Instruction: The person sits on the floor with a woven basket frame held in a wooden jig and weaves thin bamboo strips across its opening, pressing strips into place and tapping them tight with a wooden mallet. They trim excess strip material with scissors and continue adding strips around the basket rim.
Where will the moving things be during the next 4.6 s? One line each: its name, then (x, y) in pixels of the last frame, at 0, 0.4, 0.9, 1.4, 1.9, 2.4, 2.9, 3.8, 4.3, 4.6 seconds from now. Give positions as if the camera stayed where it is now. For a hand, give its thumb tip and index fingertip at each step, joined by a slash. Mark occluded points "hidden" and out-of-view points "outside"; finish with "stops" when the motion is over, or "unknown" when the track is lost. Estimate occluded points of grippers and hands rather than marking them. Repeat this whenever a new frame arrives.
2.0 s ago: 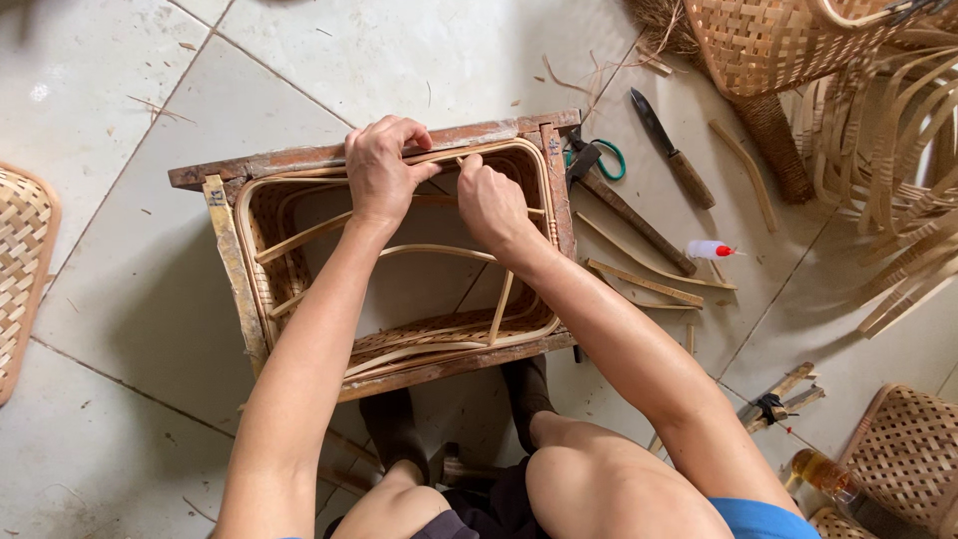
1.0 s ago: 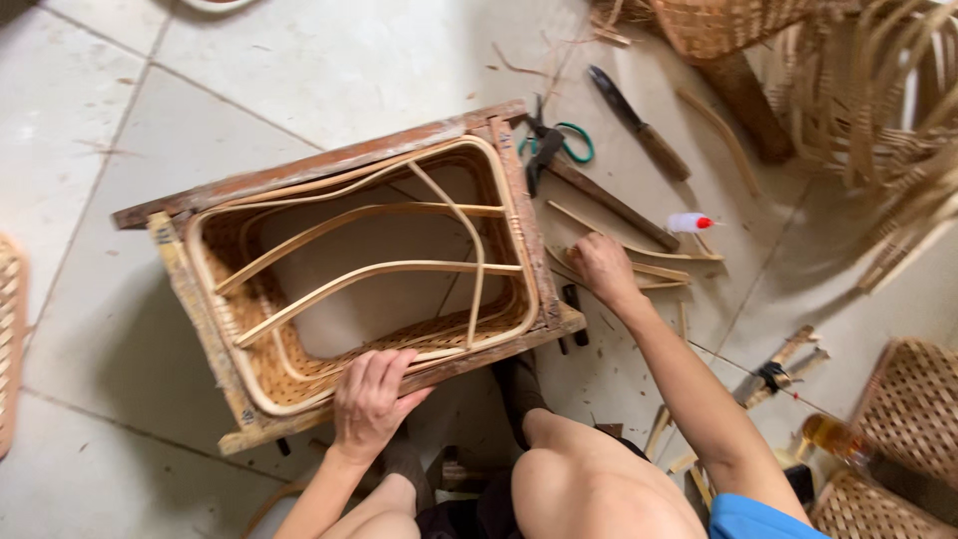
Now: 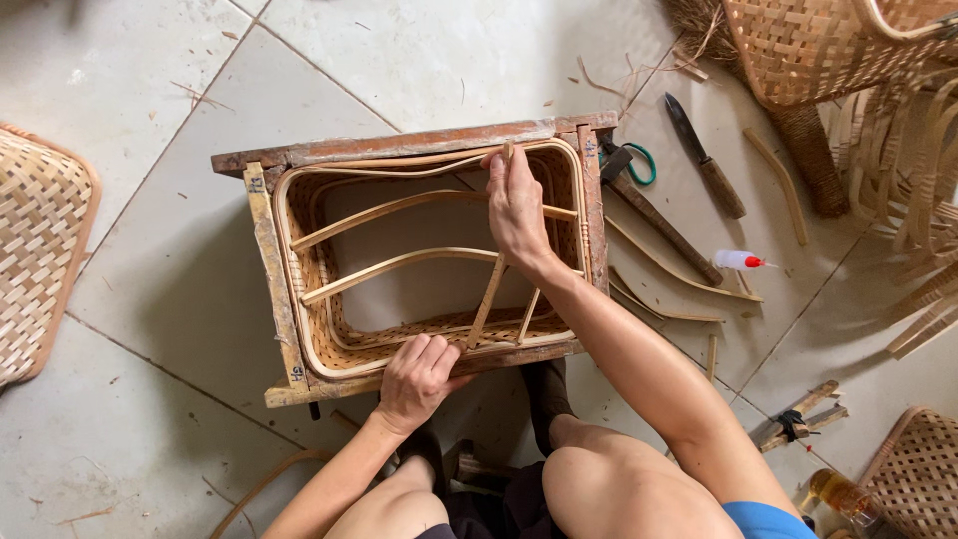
short bamboo strip: (536, 292) (536, 292) (536, 292) (536, 292) (536, 292) (536, 292) (536, 292) (536, 292) (536, 292) (557, 261)
short bamboo strip: (497, 273) (500, 273) (504, 272) (497, 272) (517, 274) stops
short bamboo strip: (659, 313) (659, 313) (659, 313) (659, 313) (659, 313) (662, 274) (490, 290) (488, 278) (504, 288) (555, 267)
rounded rectangular bamboo hoop: (431, 259) (428, 257) (429, 258) (427, 261) (455, 267) (455, 267) (455, 267) (449, 261) (449, 260) (448, 249)
left hand: (471, 370)/(451, 355) (440, 193)/(435, 164) (432, 177)/(431, 165) (428, 172)/(430, 165) (410, 349)/(401, 315) (449, 395)/(438, 357) (470, 382)/(454, 357) (405, 188)/(401, 172) (394, 174)/(399, 164) (388, 172)/(388, 158)
right hand: (497, 157)/(491, 168) (482, 179)/(487, 179) (478, 191)/(478, 183) (461, 192)/(465, 192) (619, 230)/(621, 223) (647, 224)/(651, 221) (462, 152)/(454, 166) (451, 189)/(453, 187) (482, 167)/(479, 172) (522, 172)/(538, 173)

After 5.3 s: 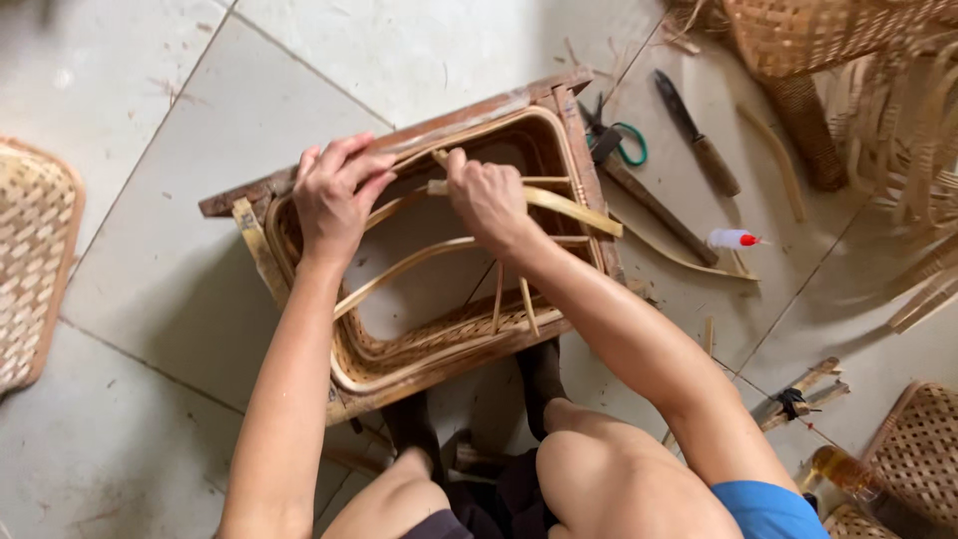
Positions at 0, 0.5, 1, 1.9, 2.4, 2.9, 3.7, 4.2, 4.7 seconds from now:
short bamboo strip: (525, 292) (690, 275) hidden hidden hidden hidden hidden hidden hidden
short bamboo strip: (500, 266) (690, 275) hidden hidden hidden hidden hidden hidden hidden
short bamboo strip: (539, 198) (690, 275) hidden hidden hidden hidden hidden hidden hidden
long curved bamboo strip: (455, 244) (455, 244) (426, 239) (395, 159) (423, 164) (534, 136) (672, 209) stops
long curved bamboo strip: (412, 198) (412, 198) (412, 198) (412, 198) (410, 139) (574, 119) (670, 261) stops
rounded rectangular bamboo hoop: (437, 252) (437, 252) (437, 252) (437, 252) (437, 252) (437, 252) (430, 245) (432, 243) (454, 238)
left hand: (390, 177)/(385, 162) (328, 224)/(310, 192) (348, 335)/(291, 316) (345, 310)/(285, 282) (346, 310)/(285, 283) (348, 319)/(297, 294) (339, 330)/(285, 315) (336, 330)/(280, 318) (342, 312)/(288, 301)
right hand: (456, 167)/(463, 168) (657, 163)/(665, 151) (432, 274)/(416, 234) (282, 212)/(296, 197) (311, 246)/(345, 214) (375, 141)/(382, 128) (415, 160)/(391, 145) (397, 183)/(387, 169) (411, 171)/(406, 154)

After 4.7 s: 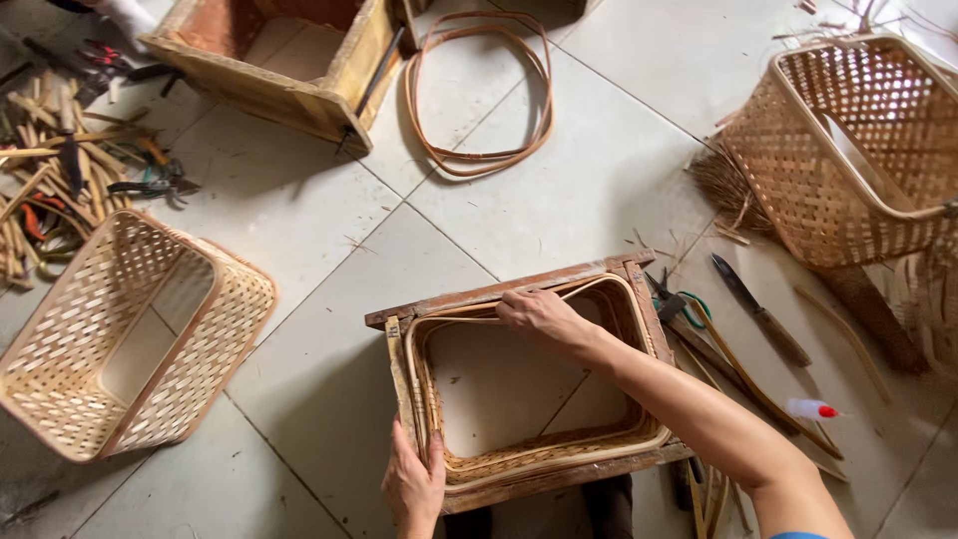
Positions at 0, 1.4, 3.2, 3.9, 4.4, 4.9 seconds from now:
rounded rectangular bamboo hoop: (536, 382) (516, 239) (726, 11) stops
left hand: (432, 434)/(390, 417) (462, 411)/(416, 378) (431, 419)/(390, 384) unknown
right hand: (510, 321)/(508, 309) (580, 200)/(576, 210) unknown

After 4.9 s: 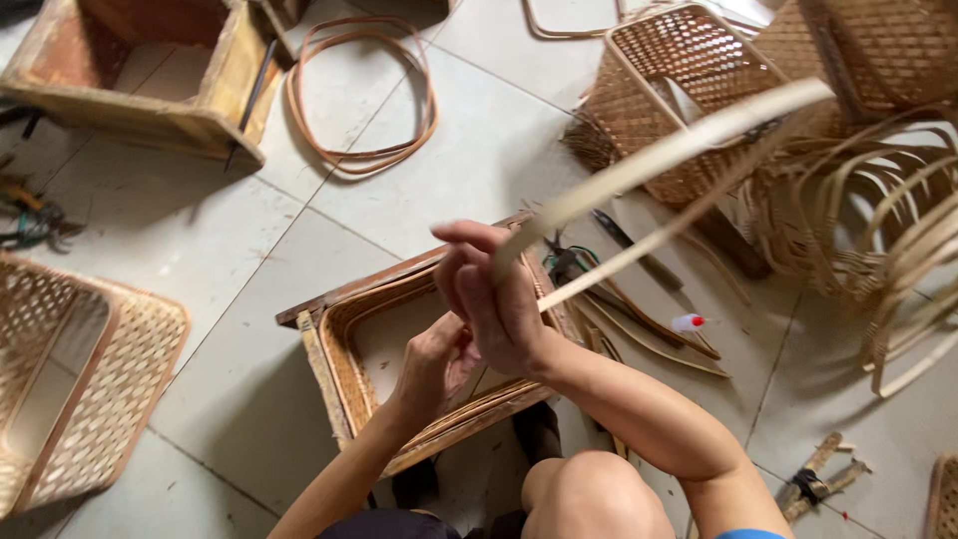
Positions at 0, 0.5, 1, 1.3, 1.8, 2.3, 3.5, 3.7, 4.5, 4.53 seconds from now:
pale bamboo rim hoop: (659, 195) (470, 297) (467, 321) (451, 318) (454, 330) (461, 317) (472, 299) (473, 297) (467, 309) (467, 310)
left hand: (483, 340)/(479, 313) (361, 398)/(338, 371) (405, 444)/(401, 434) (401, 451)/(393, 444) (428, 476)/(396, 458) (429, 465)/(403, 439) unknown
right hand: (475, 281)/(454, 228) (510, 397)/(465, 384) (503, 417)/(460, 407) (482, 416)/(446, 404) (480, 424)/(461, 419) (423, 440)/(420, 429) unknown

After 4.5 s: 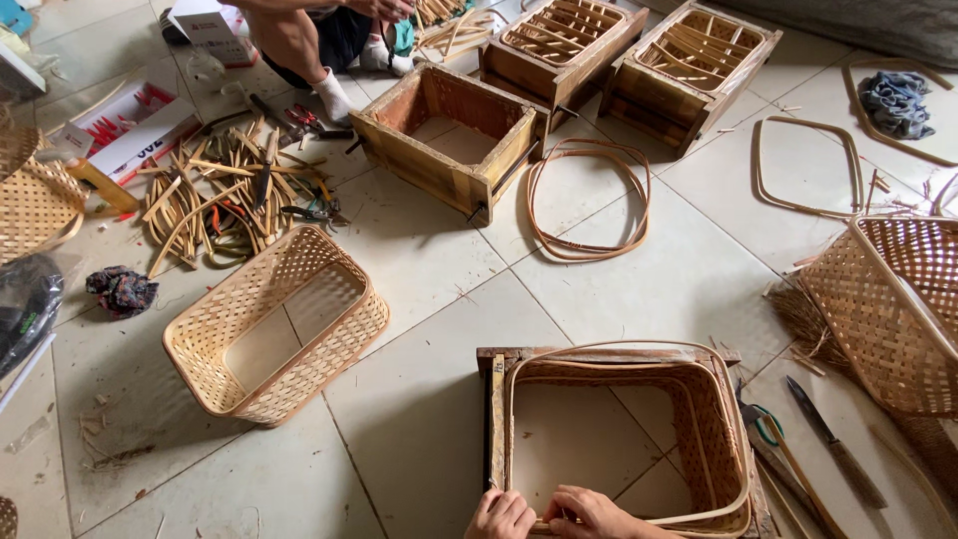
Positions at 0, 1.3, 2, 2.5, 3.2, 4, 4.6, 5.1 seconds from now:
pale bamboo rim hoop: (627, 436) (600, 451) (599, 464) (595, 465) (592, 469) (615, 465) stops
left hand: (532, 512)/(523, 515) outside outside outside outside outside outside (501, 410)/(479, 410)
right hand: (553, 524)/(557, 521) (736, 401)/(732, 414) (731, 447)/(738, 442) (731, 444)/(729, 447) outside (654, 422)/(637, 387) (596, 399)/(597, 394) (595, 412)/(597, 406)

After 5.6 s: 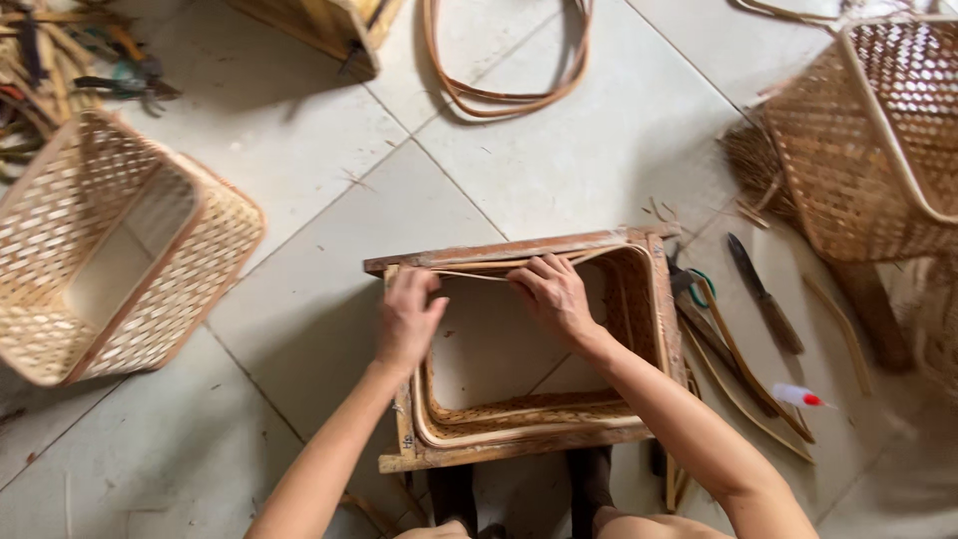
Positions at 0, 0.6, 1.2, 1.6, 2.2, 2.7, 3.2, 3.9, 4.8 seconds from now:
pale bamboo rim hoop: (539, 347) (524, 355) (503, 344) (499, 344) (509, 347) (524, 359) (531, 359) (523, 364) (497, 358)
left hand: (446, 299)/(430, 286) (530, 281)/(535, 271) (537, 285)/(533, 277) (532, 306)/(529, 298) (532, 294)/(530, 261) (560, 299)/(524, 247) (564, 301)/(526, 253) (555, 294)/(520, 257) (536, 439)/(535, 430)
right hand: (517, 285)/(515, 277) (640, 330)/(668, 311) (656, 315)/(657, 311) (645, 302)/(648, 309) (631, 316)/(635, 305) (517, 463)/(523, 446) (510, 450)/(519, 440) (507, 450)/(512, 436) (640, 427)/(651, 427)

